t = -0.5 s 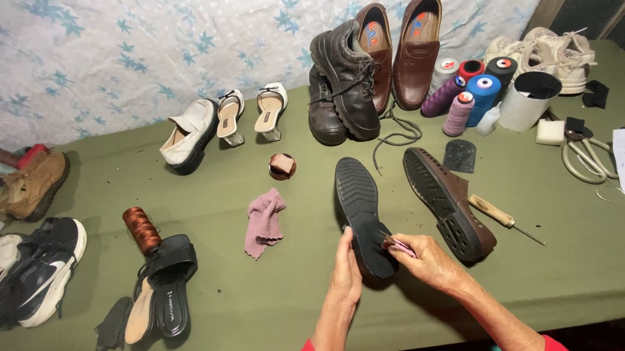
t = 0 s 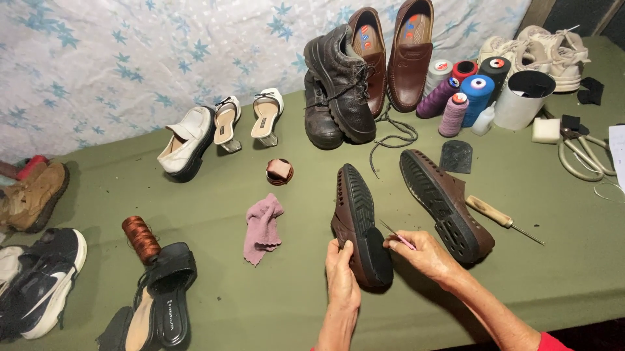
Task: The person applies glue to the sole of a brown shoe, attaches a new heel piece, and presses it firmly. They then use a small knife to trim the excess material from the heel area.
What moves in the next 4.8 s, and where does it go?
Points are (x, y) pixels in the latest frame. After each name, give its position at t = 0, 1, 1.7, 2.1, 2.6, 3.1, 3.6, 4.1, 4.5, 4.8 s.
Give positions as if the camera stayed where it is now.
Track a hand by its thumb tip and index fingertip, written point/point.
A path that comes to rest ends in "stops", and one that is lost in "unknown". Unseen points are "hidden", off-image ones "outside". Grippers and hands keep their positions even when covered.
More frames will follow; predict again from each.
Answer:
brown loafer with black sole and new heel piece: (360, 227) (334, 225) (316, 234) (317, 234) (315, 226) (306, 226) (300, 226) (298, 227) (298, 229) (296, 232)
small pink-handled thread snips: (398, 237) (374, 252) (361, 258) (352, 268) (362, 276) (365, 268) (363, 270) (360, 273) stops
left hand: (350, 241)/(349, 245) (321, 248)/(336, 238) (316, 265)/(319, 251) (324, 268)/(324, 258) (334, 258)/(325, 240) (341, 258)/(323, 243) (337, 262)/(319, 244) (333, 267)/(320, 250) stops
right hand: (391, 242)/(384, 248) (361, 256)/(376, 264) (366, 265)/(361, 280) (354, 275)/(368, 293) (365, 287)/(371, 302) (366, 276)/(369, 292) (365, 279)/(372, 298) (363, 283)/(365, 298) (362, 283)/(368, 295) (361, 281)/(359, 293)

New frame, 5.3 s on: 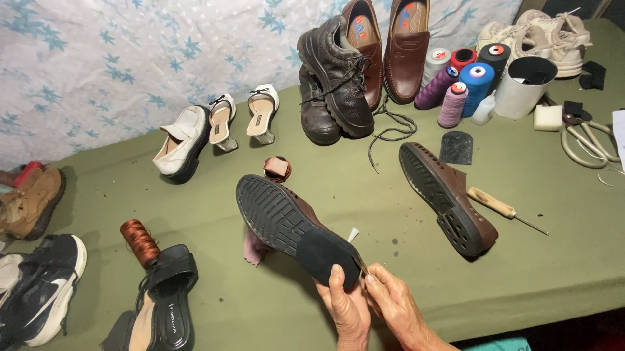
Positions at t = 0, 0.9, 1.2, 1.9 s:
brown loafer with black sole and new heel piece: (294, 229) (301, 224) (308, 223) (322, 221)
small pink-handled thread snips: (364, 270) (373, 255) (369, 260) (374, 266)
left hand: (336, 268)/(322, 250) (342, 273)/(323, 248) (346, 272)/(329, 246) (348, 273)/(335, 247)
right hand: (369, 277)/(373, 295) (381, 265)/(382, 283) (377, 269)/(382, 288) (375, 275)/(387, 288)

